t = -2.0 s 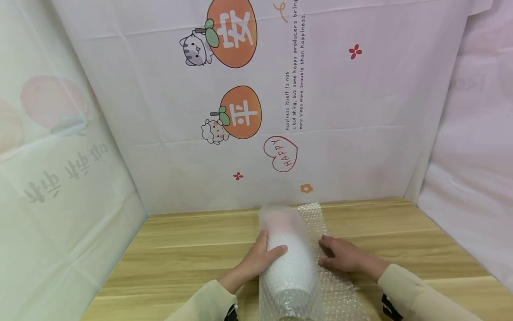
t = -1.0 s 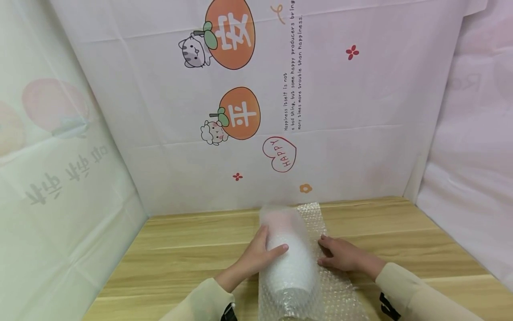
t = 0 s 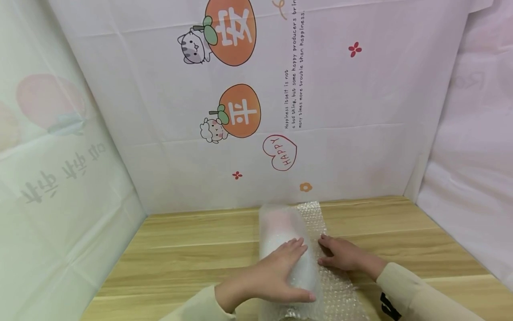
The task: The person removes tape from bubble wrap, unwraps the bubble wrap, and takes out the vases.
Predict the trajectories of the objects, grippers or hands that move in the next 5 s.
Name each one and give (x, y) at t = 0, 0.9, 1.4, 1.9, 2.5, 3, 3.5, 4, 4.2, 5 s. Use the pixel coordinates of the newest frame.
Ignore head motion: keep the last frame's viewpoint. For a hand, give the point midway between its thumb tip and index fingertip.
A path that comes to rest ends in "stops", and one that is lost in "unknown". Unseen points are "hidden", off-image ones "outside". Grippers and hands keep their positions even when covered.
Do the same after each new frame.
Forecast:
clear bubble wrap sheet: (295, 265) (295, 265) (295, 266) (294, 266) (291, 267) (289, 267) (286, 267) (283, 268) (281, 268) (279, 269)
left hand: (316, 268) (322, 287) (321, 279) (315, 270) (301, 263) (290, 259) (275, 257) (262, 258) (258, 257) (244, 248)

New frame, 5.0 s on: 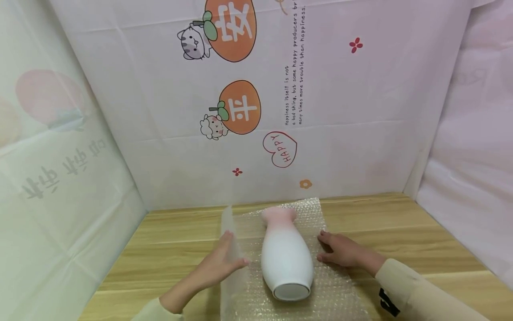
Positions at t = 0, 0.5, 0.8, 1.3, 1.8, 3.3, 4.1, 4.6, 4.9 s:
clear bubble wrap sheet: (278, 265) (274, 265) (271, 265) (266, 266) stops
left hand: (244, 245) (228, 238) (218, 237) (209, 241) (202, 246) (204, 257) (202, 250) (218, 230) (232, 224)

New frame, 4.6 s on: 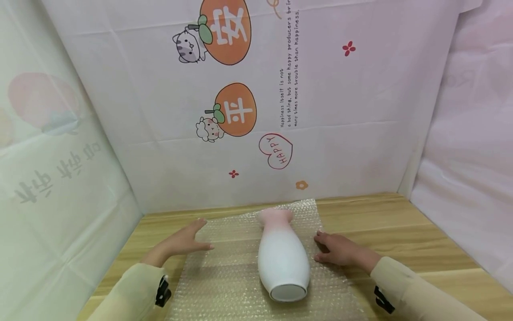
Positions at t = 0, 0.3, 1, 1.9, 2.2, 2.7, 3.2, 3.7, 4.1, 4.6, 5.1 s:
left hand: (214, 232) (229, 225) (257, 220) (274, 230) (275, 227) (279, 224) (282, 221) (284, 222) stops

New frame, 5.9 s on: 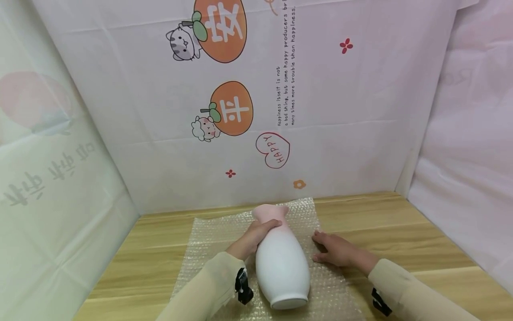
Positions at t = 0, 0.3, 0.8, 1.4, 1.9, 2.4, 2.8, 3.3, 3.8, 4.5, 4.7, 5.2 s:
pink and white vase: (281, 257) (282, 256) (277, 251) (262, 241) (247, 234) (236, 230) (221, 223) (202, 216) (184, 213) (159, 217) (155, 217) (146, 219)
left hand: (283, 224) (282, 224) (276, 219) (259, 208) (243, 202) (232, 200) (220, 197) (200, 195) (183, 193) (157, 197) (153, 198) (144, 200)

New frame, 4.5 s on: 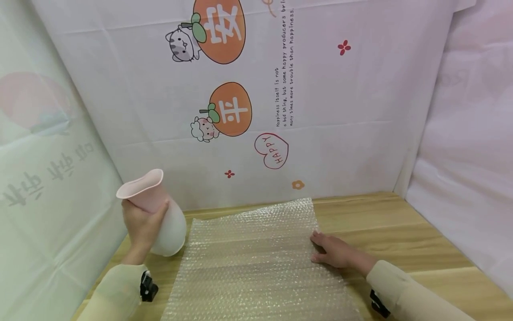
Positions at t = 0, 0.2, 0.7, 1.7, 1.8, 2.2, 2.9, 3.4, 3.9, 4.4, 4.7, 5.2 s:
pink and white vase: (158, 217) (153, 217) (145, 219) (129, 224) stops
left hand: (156, 196) (152, 198) (143, 200) (126, 203) (124, 204) (121, 206) (120, 208) (119, 208) (121, 207) (122, 207) (120, 208) (111, 217)

